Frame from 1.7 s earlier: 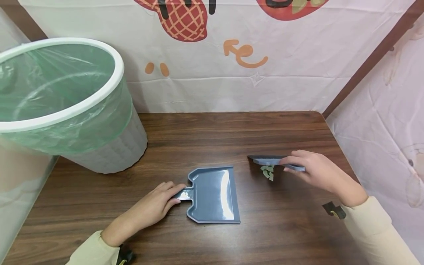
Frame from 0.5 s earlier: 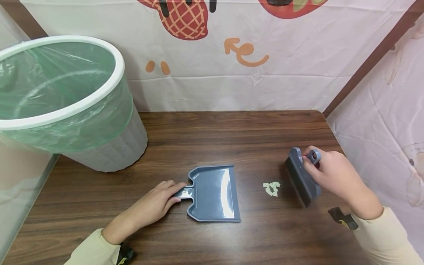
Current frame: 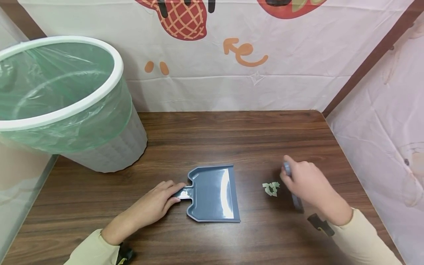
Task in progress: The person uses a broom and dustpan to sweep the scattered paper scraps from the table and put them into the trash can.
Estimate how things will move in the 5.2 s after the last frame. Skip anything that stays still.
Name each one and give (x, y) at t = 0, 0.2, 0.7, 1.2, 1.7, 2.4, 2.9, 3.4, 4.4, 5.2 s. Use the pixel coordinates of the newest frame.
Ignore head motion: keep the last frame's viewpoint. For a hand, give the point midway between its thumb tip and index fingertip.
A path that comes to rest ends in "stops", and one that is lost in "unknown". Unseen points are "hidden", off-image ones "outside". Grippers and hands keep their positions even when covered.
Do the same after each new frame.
blue plastic dustpan: (212, 194) (212, 194) (213, 193) (212, 193) (213, 194) (213, 194) (213, 193) (213, 193) (213, 192) (204, 190)
blue hand broom: (293, 186) (278, 189) (255, 189) (244, 190) (242, 189) (246, 181) (251, 188) (247, 183) (257, 170) (239, 167)
green paper scraps: (271, 188) (268, 189) (253, 189) (238, 190) (233, 194) (223, 193) (223, 193) (223, 193) (223, 193) (213, 191)
left hand: (175, 191) (175, 191) (175, 191) (175, 191) (176, 192) (176, 192) (176, 191) (176, 191) (175, 191) (167, 187)
right hand: (277, 170) (262, 174) (240, 177) (232, 177) (235, 174) (246, 167) (242, 172) (246, 167) (254, 155) (233, 157)

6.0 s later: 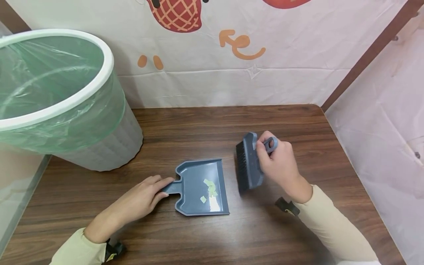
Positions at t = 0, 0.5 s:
blue hand broom: (250, 163) (284, 170)
right hand: (250, 145) (284, 149)

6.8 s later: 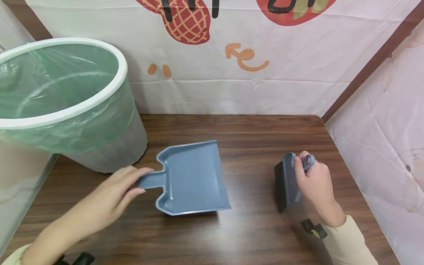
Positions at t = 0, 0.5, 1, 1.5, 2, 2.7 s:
blue plastic dustpan: (190, 178) (211, 188) (220, 190) (226, 187) (225, 184) (225, 179)
blue hand broom: (288, 181) (287, 180) (283, 179) (248, 172) (231, 184) (232, 181)
left hand: (143, 177) (173, 187) (183, 186) (189, 184) (190, 181) (190, 177)
right hand: (289, 162) (288, 163) (283, 161) (250, 183) (230, 197) (229, 199)

